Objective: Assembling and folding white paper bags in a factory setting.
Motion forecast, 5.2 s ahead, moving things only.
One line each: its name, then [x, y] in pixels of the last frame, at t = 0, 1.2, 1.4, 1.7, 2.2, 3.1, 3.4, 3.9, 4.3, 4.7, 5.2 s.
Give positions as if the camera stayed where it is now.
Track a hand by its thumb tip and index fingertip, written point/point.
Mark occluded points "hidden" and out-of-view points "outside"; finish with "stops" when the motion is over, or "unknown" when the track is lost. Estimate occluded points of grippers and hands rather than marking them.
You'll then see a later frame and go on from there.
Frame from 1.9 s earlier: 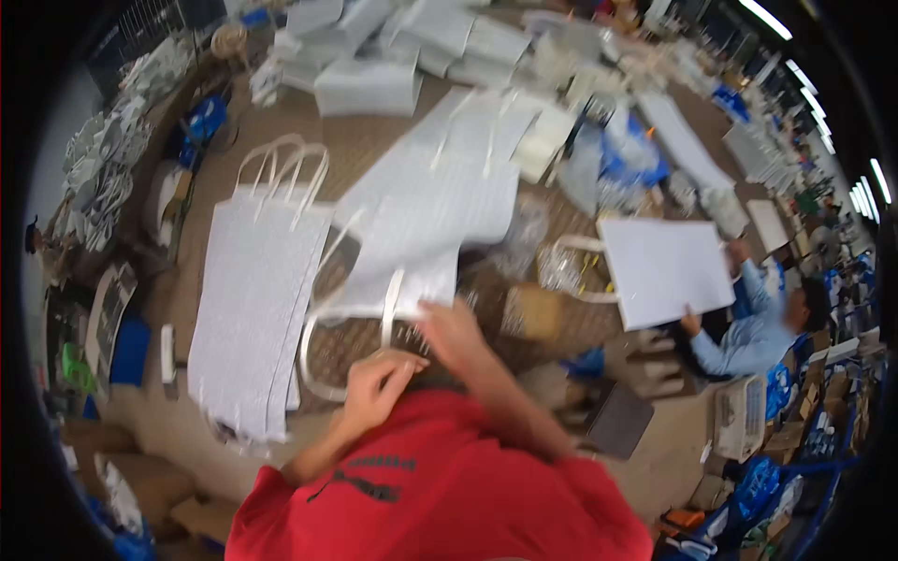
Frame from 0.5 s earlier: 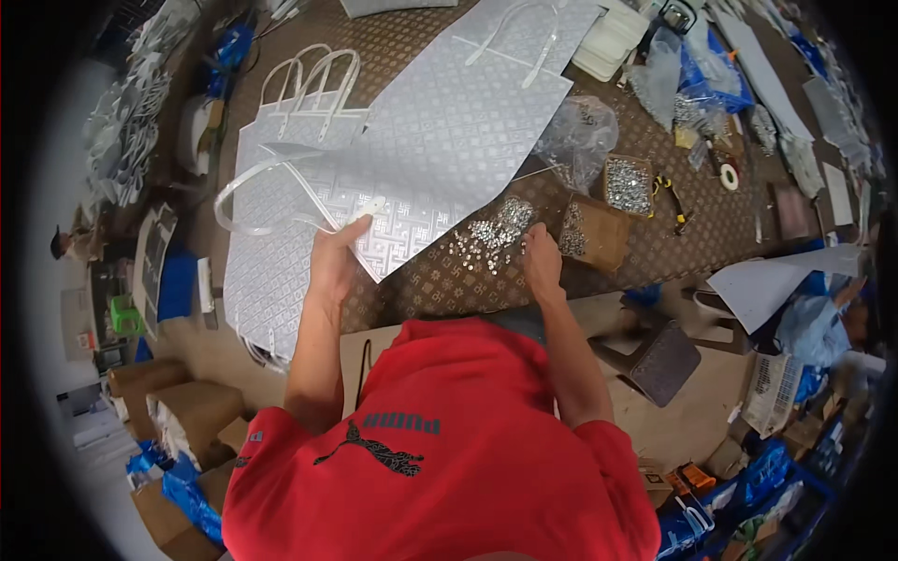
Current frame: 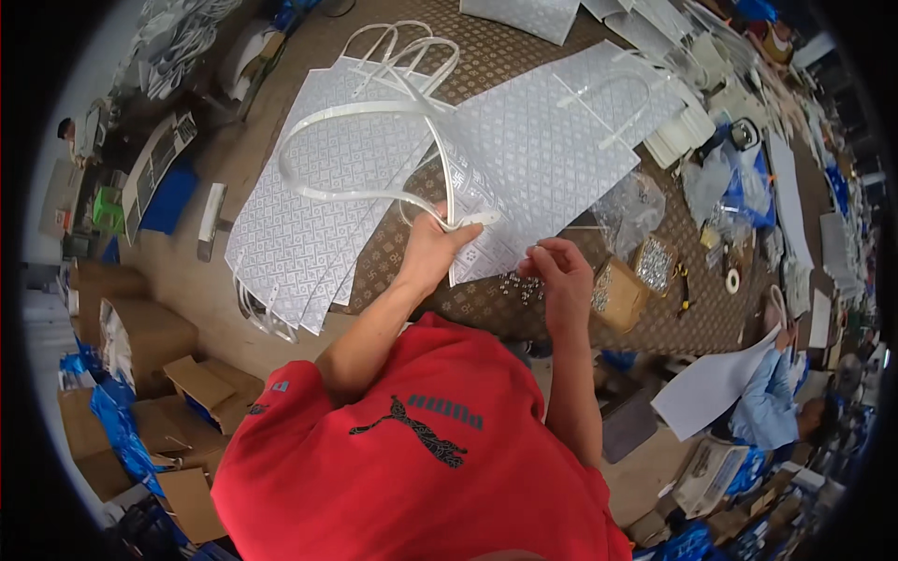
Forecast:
white patterned bag panel with handles: [512, 175] [511, 143] [496, 151] [490, 159] [483, 158] [515, 153] [434, 179] [452, 203] [460, 195] [485, 163] [514, 147]
left hand: [481, 229]/[482, 218] [433, 190]/[430, 175] [408, 202]/[406, 190] [413, 217]/[416, 209] [449, 212]/[445, 203] [471, 224]/[466, 220] [356, 234]/[365, 238] [337, 245]/[340, 226] [343, 244]/[360, 219] [338, 204]/[342, 194] [411, 219]/[416, 210]
right hand: [545, 252]/[543, 247] [534, 289]/[543, 284] [528, 287]/[536, 281] [529, 284]/[535, 283] [561, 252]/[562, 252] [486, 221]/[495, 208] [543, 275]/[545, 273] [552, 295]/[558, 291] [566, 280]/[566, 277] [558, 257]/[557, 259] [603, 290]/[608, 290]

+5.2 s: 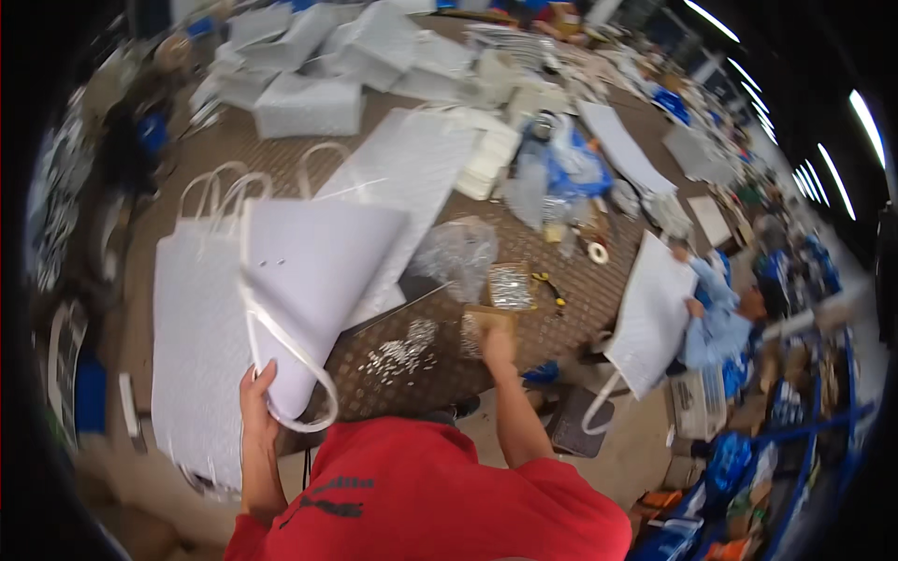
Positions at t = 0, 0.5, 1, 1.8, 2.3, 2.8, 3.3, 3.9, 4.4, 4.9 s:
white patterned bag panel with handles: [320, 266] [332, 262] [359, 276] [348, 292] [340, 280] [338, 278] [328, 292] [329, 272] [346, 268] [351, 282]
left hand: [270, 369]/[273, 358] [277, 344]/[281, 335] [347, 362]/[351, 351] [344, 369]/[341, 358] [314, 367]/[309, 365] [318, 378]/[315, 371] [307, 366]/[309, 351] [317, 329]/[322, 315] [338, 340]/[340, 329] [358, 357]/[351, 324]
right hand: [471, 332]/[475, 329] [463, 325]/[467, 326] [398, 338]/[395, 339] [351, 361]/[359, 349] [464, 335]/[465, 330] [464, 334]/[465, 333] [483, 326]/[483, 325] [359, 329]/[358, 323] [353, 338]/[359, 321] [361, 337]/[348, 329]

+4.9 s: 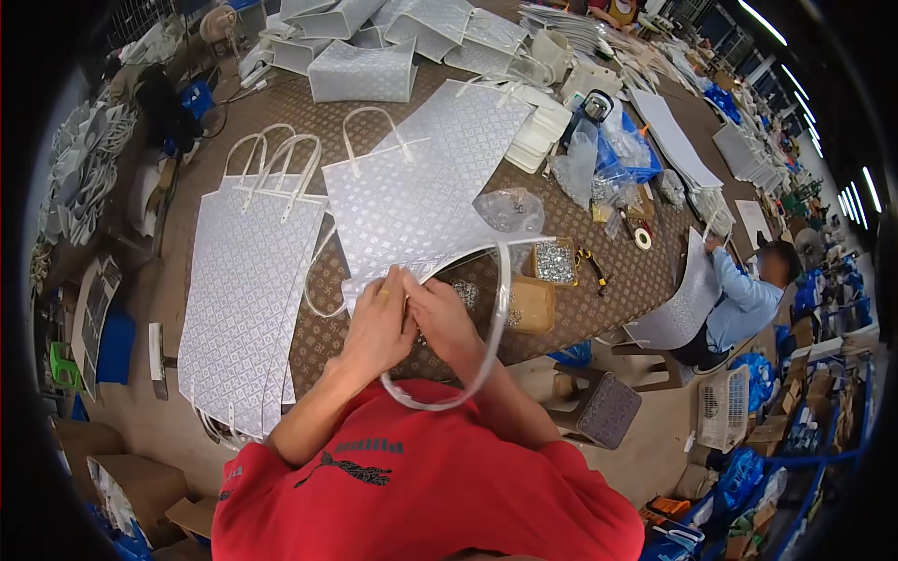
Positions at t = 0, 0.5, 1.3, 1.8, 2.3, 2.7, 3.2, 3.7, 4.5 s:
white patterned bag panel with handles: [407, 231] [400, 246] [383, 251] [395, 249] [402, 247] [401, 252] [401, 255] [396, 260] [400, 246]
left hand: [403, 307]/[401, 273] [360, 305]/[371, 294] [333, 298]/[324, 271] [336, 320]/[334, 301] [347, 322]/[350, 283] [376, 324]/[375, 292] [408, 321]/[415, 297] [408, 329]/[416, 299] [328, 303]/[323, 273]
right hand: [410, 288]/[397, 278] [400, 307]/[395, 294] [451, 338]/[458, 333] [458, 329]/[458, 325] [574, 307]/[575, 301] [402, 302]/[404, 298] [445, 301]/[445, 293] [443, 307]/[443, 300] [498, 292]/[497, 289]

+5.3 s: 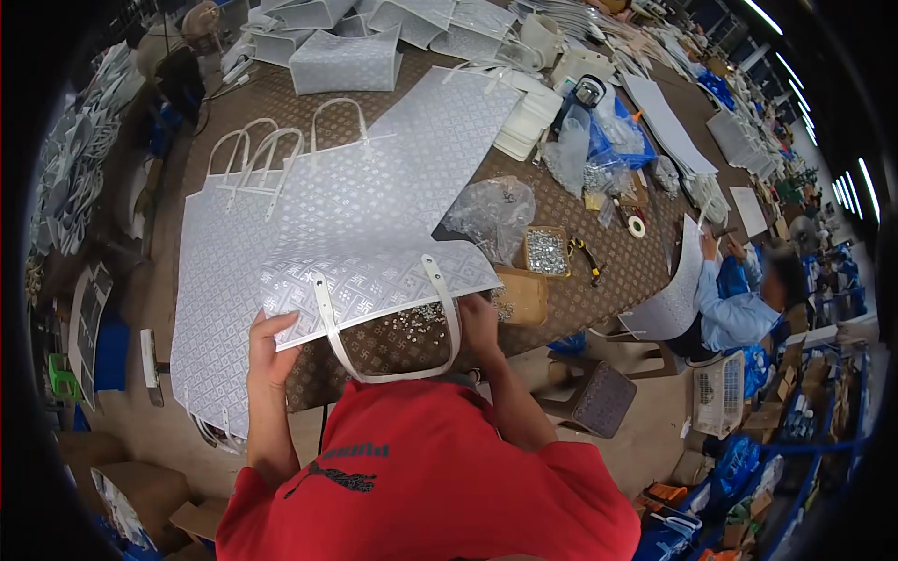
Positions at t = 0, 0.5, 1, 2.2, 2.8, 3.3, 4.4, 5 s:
white patterned bag panel with handles: [368, 238] [367, 257] [377, 255] [291, 296] [290, 272] [318, 319] [291, 323] [337, 312]
left hand: [293, 317]/[294, 283] [355, 322]/[352, 286] [376, 324]/[379, 290] [175, 290]/[168, 271] [330, 265]/[349, 230] [356, 330]/[357, 306] [293, 337]/[290, 318] [345, 326]/[344, 304]
right hand: [462, 308]/[462, 303] [508, 298]/[507, 288] [422, 320]/[424, 311] [325, 296]/[319, 290] [443, 265]/[426, 274] [369, 263]/[367, 253] [444, 327]/[450, 324] [498, 303]/[499, 298]

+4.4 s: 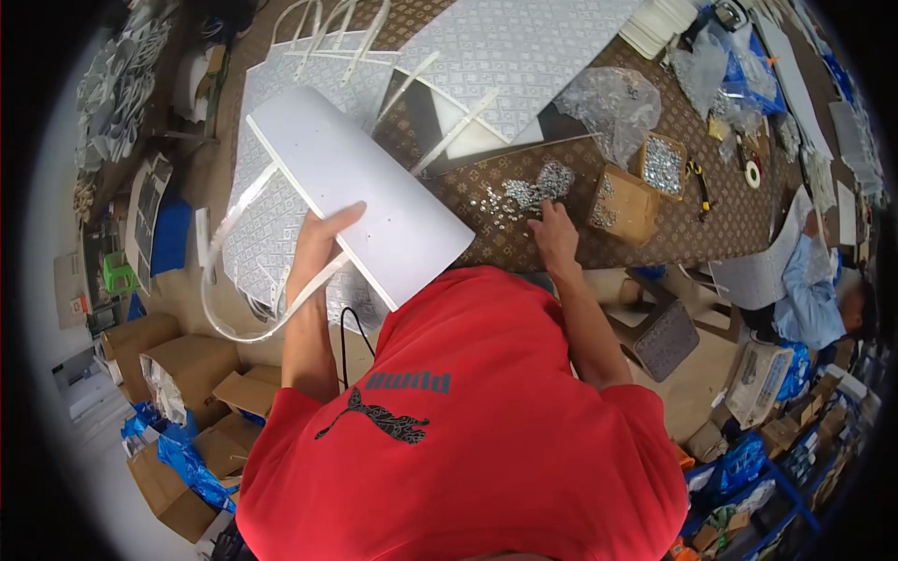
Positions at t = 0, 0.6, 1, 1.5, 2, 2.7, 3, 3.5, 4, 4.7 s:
white patterned bag panel with handles: [358, 196] [416, 186] [407, 173] [426, 175] [421, 176] [428, 172] [426, 173] [430, 167] [435, 184] [434, 180]
left hand: [358, 213]/[357, 190] [423, 204]/[425, 178] [413, 185]/[407, 167] [438, 204]/[440, 183] [436, 213]/[439, 183] [427, 209]/[433, 194] [415, 206]/[420, 189] [423, 206]/[428, 188] [461, 242]/[470, 214] [451, 243]/[466, 217]
right hand: [534, 216]/[542, 214] [596, 202]/[598, 198] [615, 196]/[615, 199] [489, 214]/[485, 208] [459, 241]/[463, 229] [604, 215]/[612, 206] [593, 208]/[595, 203] [622, 197]/[622, 197] [519, 217]/[516, 213] [477, 220]/[486, 211]

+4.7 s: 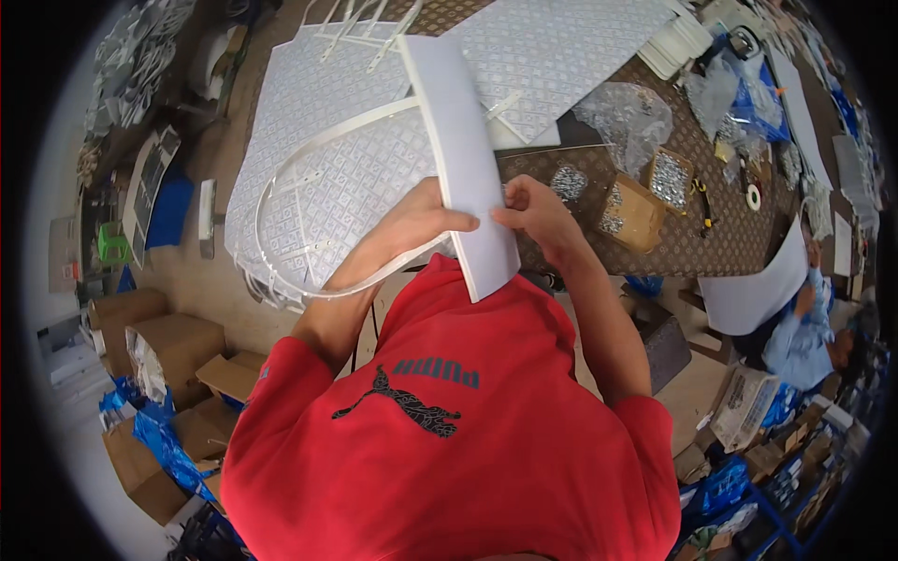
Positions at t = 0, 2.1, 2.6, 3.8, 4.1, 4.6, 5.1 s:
white patterned bag panel with handles: [460, 165] [242, 52] [434, 132] [427, 134] [434, 135] [437, 131] [439, 125]
left hand: [473, 227]/[488, 204] [141, 102]/[132, 92] [347, 144]/[349, 140] [423, 154]/[417, 144] [362, 150]/[351, 143] [379, 154]/[362, 141] [390, 154]/[377, 144]
right hand: [497, 209]/[506, 203] [565, 214]/[568, 212] [571, 208]/[572, 206] [451, 129]/[458, 117] [560, 224]/[565, 220] [554, 220]/[559, 222] [565, 216]/[566, 220]

